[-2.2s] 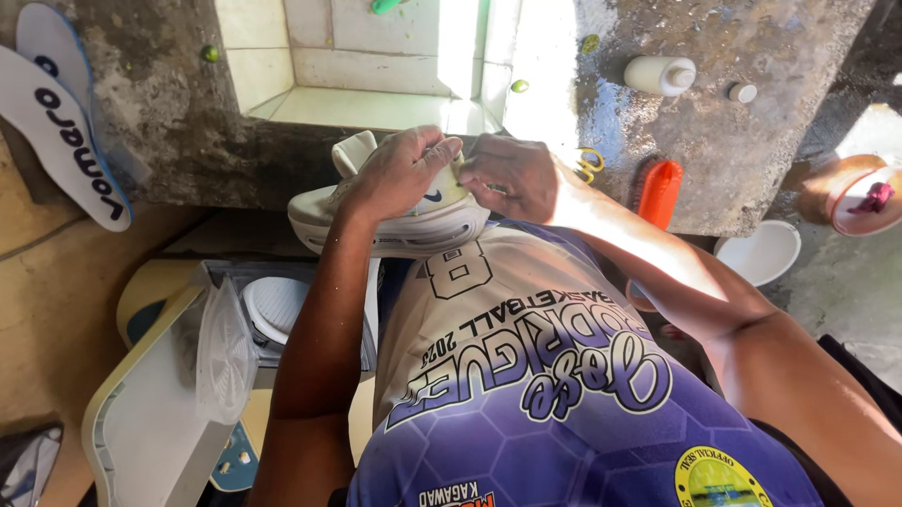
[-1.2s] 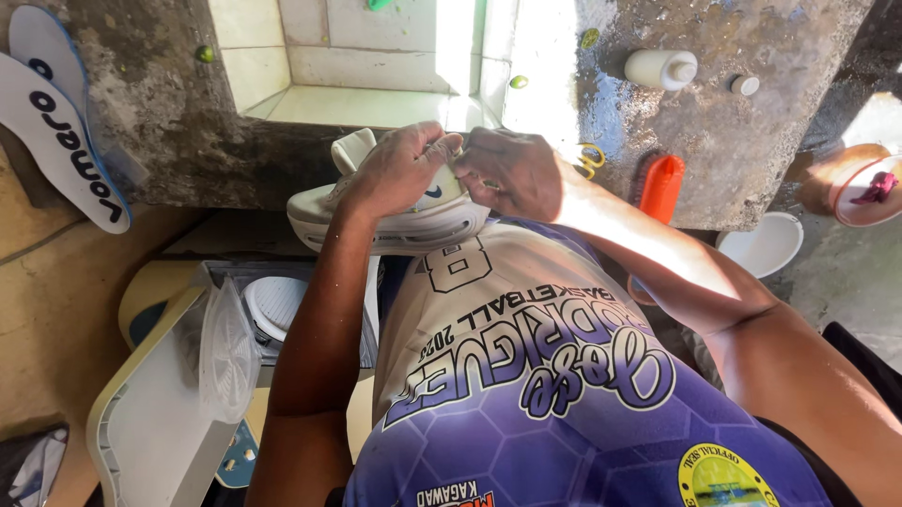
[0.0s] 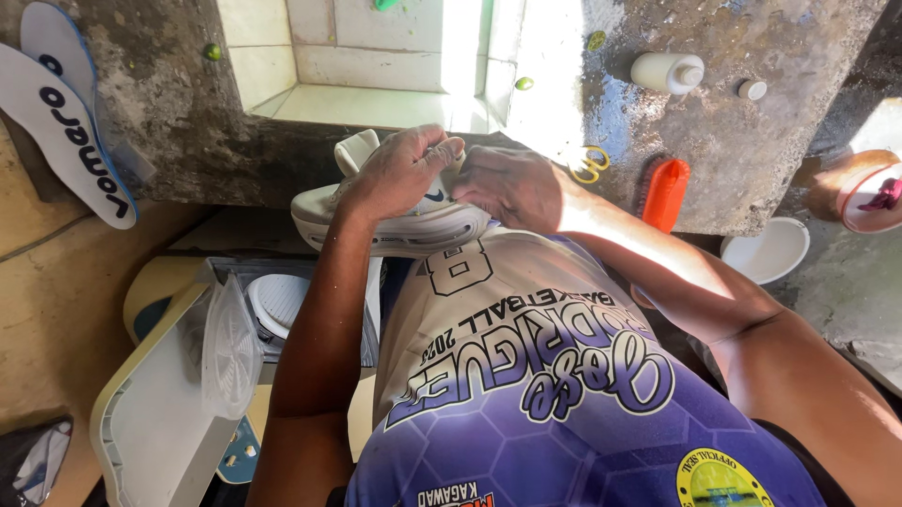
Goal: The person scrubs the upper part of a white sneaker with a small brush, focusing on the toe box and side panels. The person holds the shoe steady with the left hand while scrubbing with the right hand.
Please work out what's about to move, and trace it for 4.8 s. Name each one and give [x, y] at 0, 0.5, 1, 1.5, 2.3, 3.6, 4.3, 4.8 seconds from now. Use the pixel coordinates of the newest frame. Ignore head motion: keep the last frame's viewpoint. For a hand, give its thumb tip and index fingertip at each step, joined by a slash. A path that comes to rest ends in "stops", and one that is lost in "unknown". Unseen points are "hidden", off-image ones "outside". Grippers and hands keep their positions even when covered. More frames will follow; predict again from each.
white sneaker: [402, 218] [401, 220] [399, 222] [399, 224] [399, 221] [372, 221] [370, 170] [327, 180]
small dark scrubbing brush: hidden hidden hidden hidden [452, 164] [479, 125] [465, 138] [459, 142]
left hand: [457, 140]/[448, 152] [457, 141]/[446, 160] [452, 141]/[447, 158] [453, 144]/[442, 163] [455, 145]/[443, 163] [363, 212]/[354, 200] [381, 178]/[354, 133] [307, 178]/[322, 146]
right hand: [454, 197]/[453, 187] [458, 195]/[457, 185] [458, 195]/[461, 186] [456, 195]/[457, 183] [458, 195]/[465, 187] [491, 125]/[487, 120] [475, 135]/[469, 131] [470, 138]/[464, 136]

